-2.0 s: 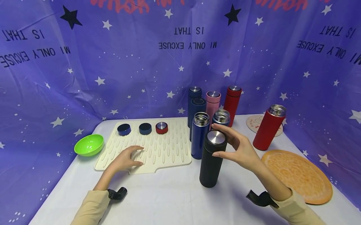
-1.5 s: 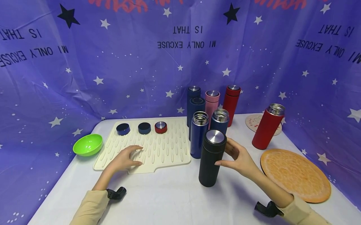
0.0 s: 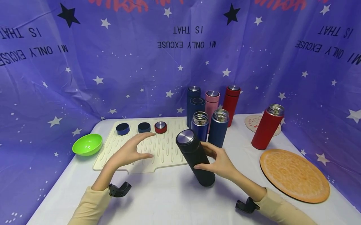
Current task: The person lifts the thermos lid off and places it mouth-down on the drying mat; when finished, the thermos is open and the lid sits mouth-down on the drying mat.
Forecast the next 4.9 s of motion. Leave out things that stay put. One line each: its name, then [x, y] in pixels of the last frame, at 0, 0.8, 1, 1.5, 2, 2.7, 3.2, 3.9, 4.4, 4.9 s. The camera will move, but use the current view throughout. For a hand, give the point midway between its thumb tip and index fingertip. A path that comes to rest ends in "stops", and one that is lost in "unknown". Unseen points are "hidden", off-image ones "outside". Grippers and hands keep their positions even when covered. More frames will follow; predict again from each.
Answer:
black thermos body: [199, 164] [197, 165] [199, 162] [202, 158] [204, 156] [205, 159] stops
black thermos lid: [187, 140] [173, 152] [173, 154] [175, 152] [176, 148] [177, 153] [178, 153] [178, 149] [178, 156] [177, 151]
left hand: [152, 145] [172, 151] [174, 155] [174, 155] [175, 151] [177, 154] [180, 155] [179, 151] [181, 159] [179, 153]
right hand: [195, 155] [186, 161] [188, 160] [193, 158] [193, 157] [194, 160] stops

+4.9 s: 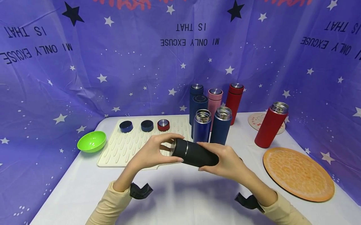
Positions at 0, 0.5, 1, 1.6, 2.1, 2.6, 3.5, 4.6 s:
black thermos body: [208, 157] [210, 159] [209, 156] [211, 159] [210, 155] [207, 154] [223, 152] [251, 136]
black thermos lid: [179, 148] [181, 152] [181, 148] [182, 151] [177, 144] [168, 135] [169, 128] [175, 122]
left hand: [182, 151] [182, 154] [182, 150] [182, 153] [177, 145] [168, 135] [170, 128] [176, 122]
right hand: [197, 158] [200, 158] [199, 157] [200, 158] [200, 154] [201, 153] [222, 147] [255, 130]

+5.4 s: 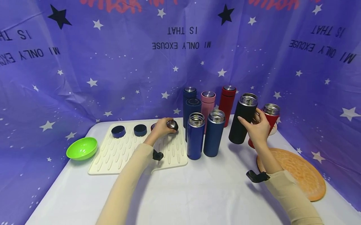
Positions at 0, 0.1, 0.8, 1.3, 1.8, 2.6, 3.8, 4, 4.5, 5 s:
left hand: [173, 125] [174, 125] [175, 126] [176, 126] [176, 126] [173, 128] [140, 152] [136, 153] [132, 157] [132, 159]
right hand: [246, 112] [247, 111] [243, 110] [243, 110] [242, 110] [243, 110] [223, 107] [220, 107] [214, 106] [211, 106]

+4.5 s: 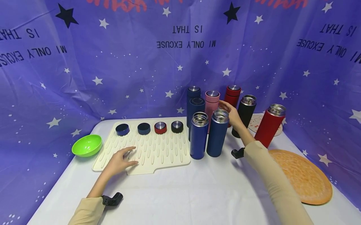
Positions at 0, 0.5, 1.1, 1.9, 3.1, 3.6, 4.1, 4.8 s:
pink thermos body: [211, 109] [211, 109] [212, 109] [218, 102] [248, 78] [250, 97] [233, 129] [216, 147]
pink thermos lid: [213, 96] [213, 96] [213, 96] [221, 79] [258, 41] [260, 59] [236, 93] [214, 117]
right hand: [218, 106] [215, 106] [215, 106] [221, 90] [253, 59] [256, 81] [238, 112] [220, 131]

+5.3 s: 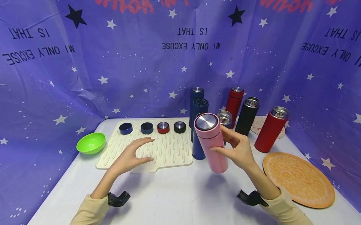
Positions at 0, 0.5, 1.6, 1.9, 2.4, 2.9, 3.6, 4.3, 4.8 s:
pink thermos body: [214, 152] [210, 154] [205, 163] [207, 163] [206, 165] [204, 163] [202, 158] [209, 162] [207, 162]
pink thermos lid: [207, 125] [194, 138] [181, 160] [179, 157] [178, 158] [176, 156] [177, 148] [181, 157] [180, 157]
left hand: [152, 150] [171, 145] [185, 163] [182, 161] [180, 162] [178, 159] [180, 148] [184, 160] [182, 160]
right hand: [215, 138] [204, 147] [193, 163] [197, 159] [197, 162] [195, 163] [195, 158] [201, 161] [199, 163]

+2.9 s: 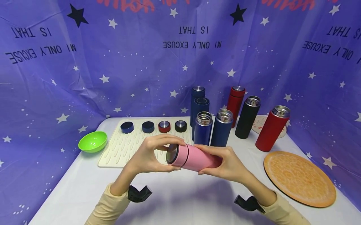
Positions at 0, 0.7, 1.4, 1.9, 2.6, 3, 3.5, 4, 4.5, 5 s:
pink thermos lid: [177, 154] [178, 146] [182, 155] [181, 155] [178, 150] [180, 153] [181, 155] [179, 152] [180, 154] [181, 155]
left hand: [179, 158] [181, 146] [185, 159] [183, 158] [180, 151] [185, 156] [183, 158] [181, 153] [183, 155] [183, 156]

